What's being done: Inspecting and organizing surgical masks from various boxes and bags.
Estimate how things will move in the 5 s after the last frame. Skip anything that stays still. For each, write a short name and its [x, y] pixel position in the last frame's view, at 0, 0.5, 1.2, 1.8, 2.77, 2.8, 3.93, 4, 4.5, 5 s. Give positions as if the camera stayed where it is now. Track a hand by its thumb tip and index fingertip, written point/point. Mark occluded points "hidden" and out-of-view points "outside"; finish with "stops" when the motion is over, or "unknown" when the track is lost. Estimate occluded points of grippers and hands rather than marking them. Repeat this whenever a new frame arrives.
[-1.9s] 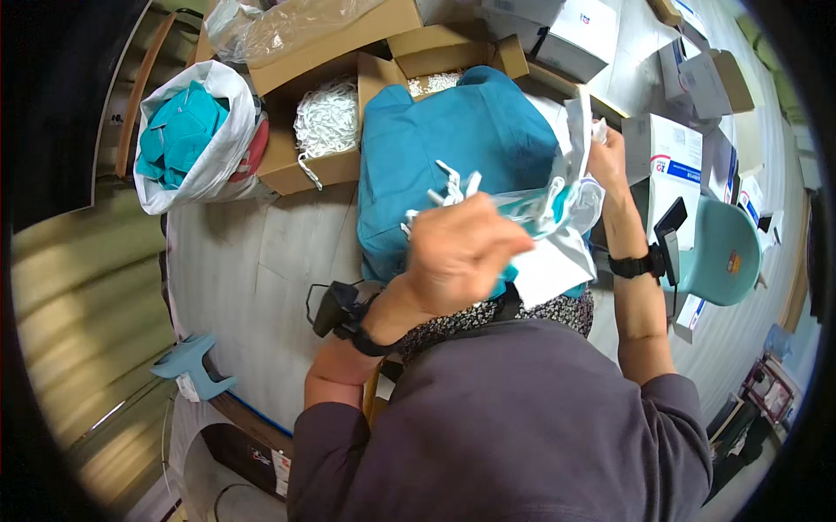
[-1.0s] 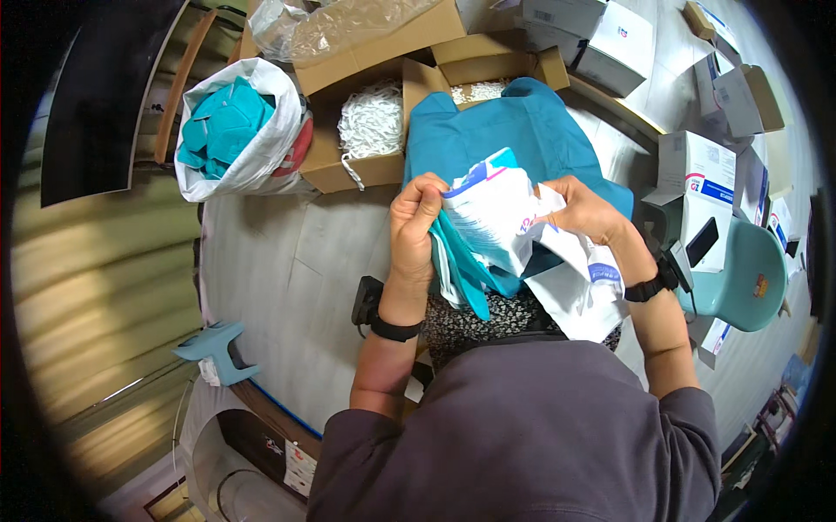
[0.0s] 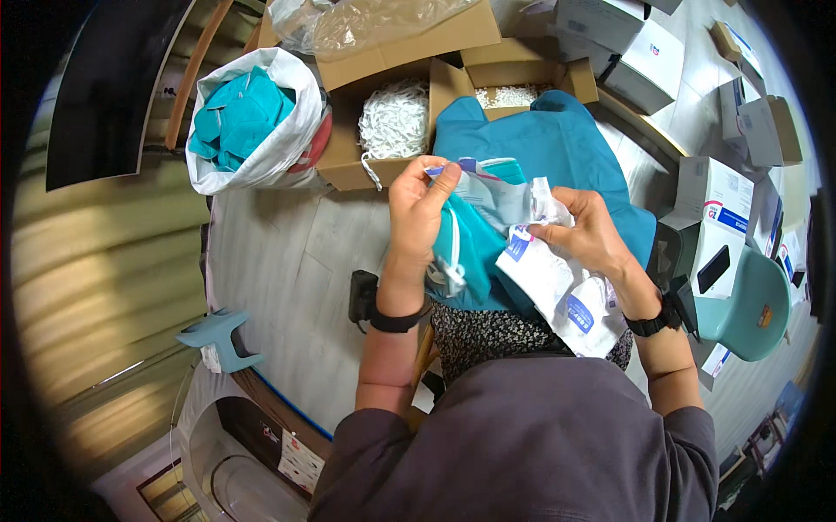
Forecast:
bunch of empty white mask wrappers: [564, 287] [566, 283] [624, 159] outside hidden hidden hidden hidden hidden hidden
white printed mask wrapper: [494, 200] [503, 207] outside outside hidden hidden hidden hidden hidden hidden
teal folded mask: [503, 174] [466, 187] [432, 163] [520, 189] [549, 153] [549, 153] [607, 135] [608, 130] [641, 116] [605, 161]
teal folded mask: [470, 248] [432, 239] [419, 217] [488, 224] [507, 201] [506, 201] [546, 242] stops
left hand: [456, 167]/[452, 167] [480, 188]/[483, 168] [393, 149]/[409, 140] [497, 167]/[501, 162] [506, 143]/[518, 148] [504, 137]/[517, 142] [576, 168]/[556, 133] [577, 164]/[556, 132] [590, 202]/[593, 193] [576, 164]/[582, 189]
right hand: [533, 229]/[533, 220] [556, 227]/[555, 213] [620, 25]/[615, 20] outside [520, 13]/[511, 27] [539, 43]/[525, 56] [638, 146]/[627, 138] [638, 143]/[628, 135] [660, 131]/[651, 127] [627, 154]/[624, 117]

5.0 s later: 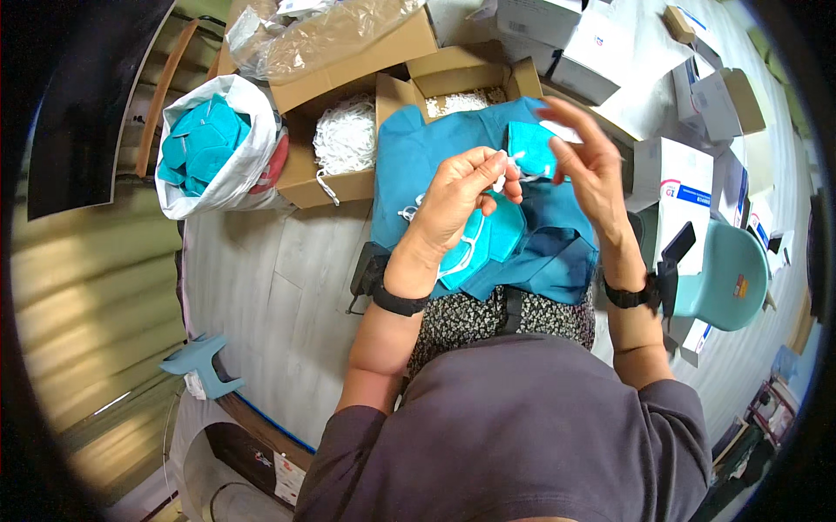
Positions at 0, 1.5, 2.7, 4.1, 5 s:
teal folded mask: [533, 149] [550, 205] [530, 214] [548, 200] [531, 216]
teal folded mask: [486, 235] [486, 235] [457, 159] [485, 117] [490, 197]
left hand: [501, 155]/[511, 178] [487, 211]/[514, 205] [420, 186]/[417, 181] [309, 245]/[349, 257] [452, 185]/[462, 216]
right hand: [555, 140]/[550, 105] [565, 148]/[570, 161] [481, 145]/[494, 145] [532, 110]/[539, 113] [464, 163]/[481, 173]

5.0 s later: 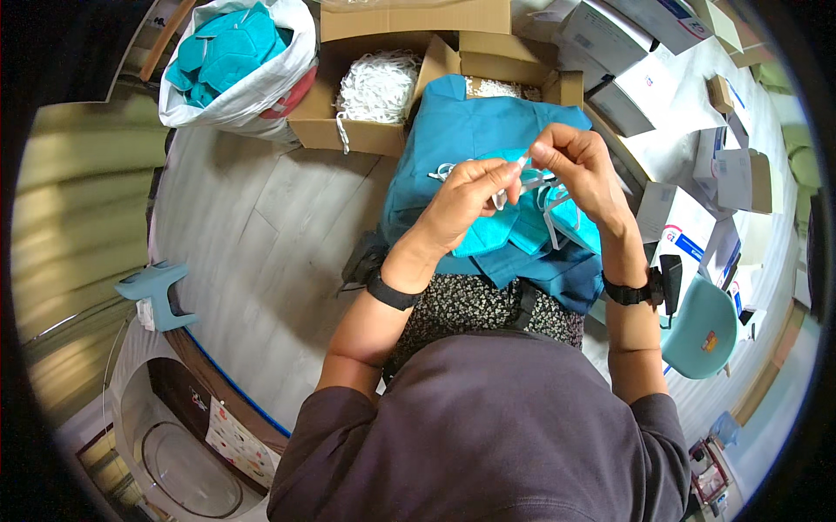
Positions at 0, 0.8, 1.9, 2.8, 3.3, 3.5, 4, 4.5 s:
teal folded mask: [575, 219] [577, 202] [562, 209] hidden hidden hidden hidden hidden
teal folded mask: [538, 189] [537, 163] [524, 171] hidden hidden hidden hidden hidden
teal folded mask: [486, 228] [486, 228] [480, 219] [530, 161] [543, 156] [542, 156] [538, 159] [502, 153]
left hand: [513, 165]/[512, 200] [516, 208]/[524, 231] [449, 207]/[445, 215] [506, 160]/[501, 147] [531, 186]/[528, 179] [530, 196]/[529, 194] [464, 139]/[477, 165] [499, 161]/[501, 193]
right hand: [530, 148]/[538, 163] [585, 85]/[582, 98] [548, 156]/[559, 153] [570, 143]/[558, 138] [579, 124]/[563, 126] [579, 126]/[563, 131] [563, 150]/[579, 148] [513, 165]/[512, 166]

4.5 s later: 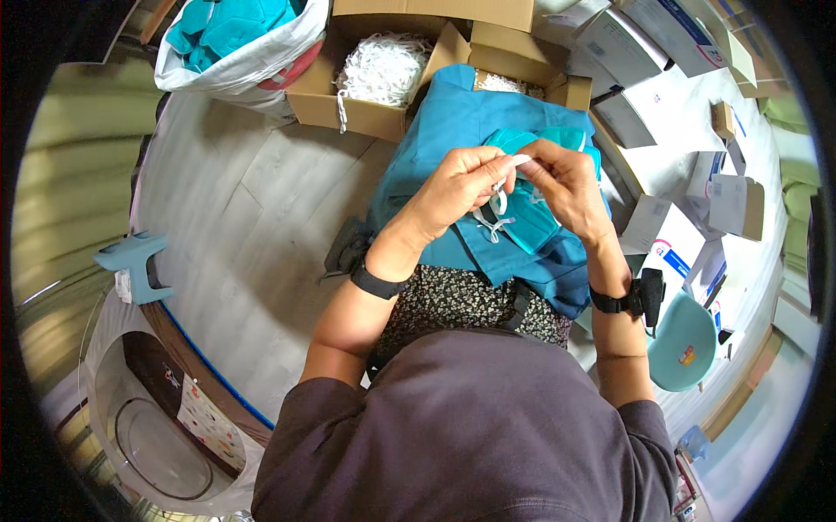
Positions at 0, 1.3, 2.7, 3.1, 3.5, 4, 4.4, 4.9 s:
teal folded mask: [522, 150] [495, 122] [579, 173] hidden hidden hidden hidden hidden
teal folded mask: [529, 222] [529, 222] [520, 157] [557, 145] [565, 142] [568, 145] [605, 135] [551, 164]
left hand: [510, 157]/[507, 189] [525, 176]/[548, 190] [486, 139]/[482, 135] [510, 136]/[503, 130] [535, 171]/[525, 170] [540, 191]/[534, 192] [473, 216]/[464, 230] [474, 121]/[512, 149]
right hand: [521, 162]/[520, 163] [593, 136]/[567, 146] [595, 155]/[581, 158] [581, 137]/[571, 140] [592, 132]/[578, 125] [598, 133]/[581, 130] [629, 129]/[616, 128] [580, 147]/[598, 141]

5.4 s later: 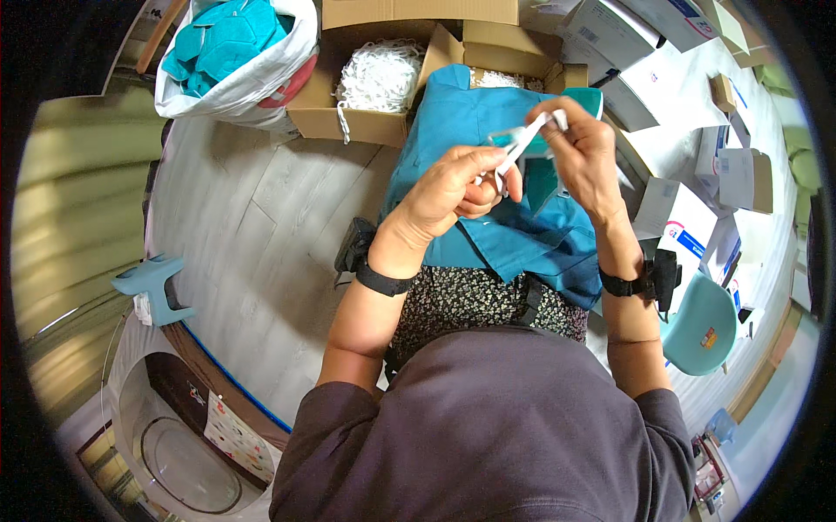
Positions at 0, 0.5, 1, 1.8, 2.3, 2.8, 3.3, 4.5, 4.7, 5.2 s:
teal folded mask: [572, 115] [553, 123] [564, 130] [506, 144] [551, 126] [545, 135] [558, 145] [472, 184] [473, 181] [503, 183]
left hand: [498, 152]/[514, 193] [505, 133]/[523, 138] [524, 144]/[525, 149] [556, 160]/[552, 182] [522, 216]/[522, 241] [478, 136]/[492, 146] [526, 60]/[500, 53] [455, 166]/[442, 149] [457, 160]/[445, 147] [497, 205]/[487, 206]
right hand: [537, 123]/[530, 120] [545, 140]/[540, 139] [542, 140]/[549, 155] [574, 116]/[569, 114] [605, 106]/[606, 99] [608, 158]/[601, 158] [579, 180]/[571, 190] [511, 243]/[521, 217] [492, 224]/[499, 217] [494, 220]/[496, 216]

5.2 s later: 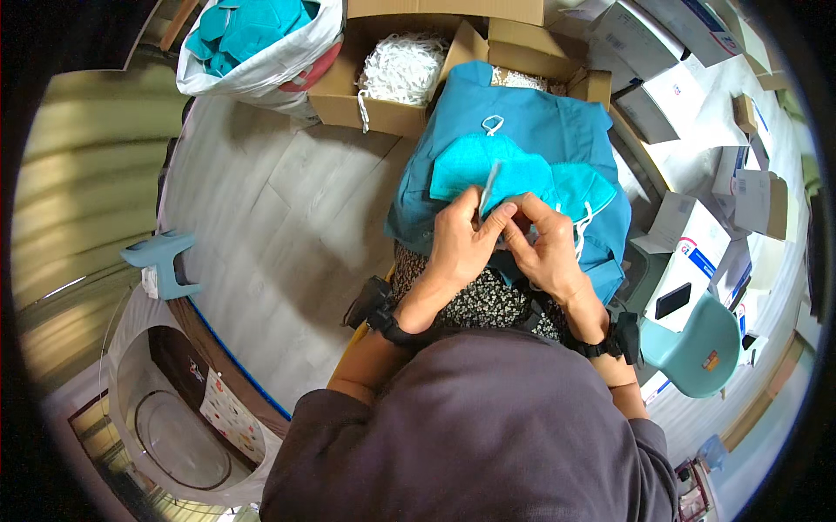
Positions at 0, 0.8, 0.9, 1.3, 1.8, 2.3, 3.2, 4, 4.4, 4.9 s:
teal folded mask: [464, 163] [464, 163] [464, 163] [464, 163] [464, 163] [468, 165] [473, 168] [481, 162] [453, 138] [472, 158]
teal folded mask: [517, 183] [482, 162] [477, 165] [519, 193] [501, 152] [444, 126] [379, 231] [460, 267] [463, 255] [437, 273]
left hand: [509, 204]/[499, 205] [500, 196]/[487, 170] [494, 195]/[481, 173] [472, 190]/[497, 196] [484, 185]/[477, 189] [461, 163]/[452, 146] [360, 185]/[373, 179] [481, 201]/[482, 190] [454, 176]/[454, 173] [445, 172]/[457, 166]
right hand: [505, 219]/[508, 215] [518, 199]/[520, 191] [528, 197]/[523, 192] [533, 167]/[529, 143] [508, 179]/[519, 153] [507, 157]/[506, 164] [486, 200]/[495, 194] [506, 188]/[500, 177] [484, 176]/[495, 170] [530, 150]/[532, 136]

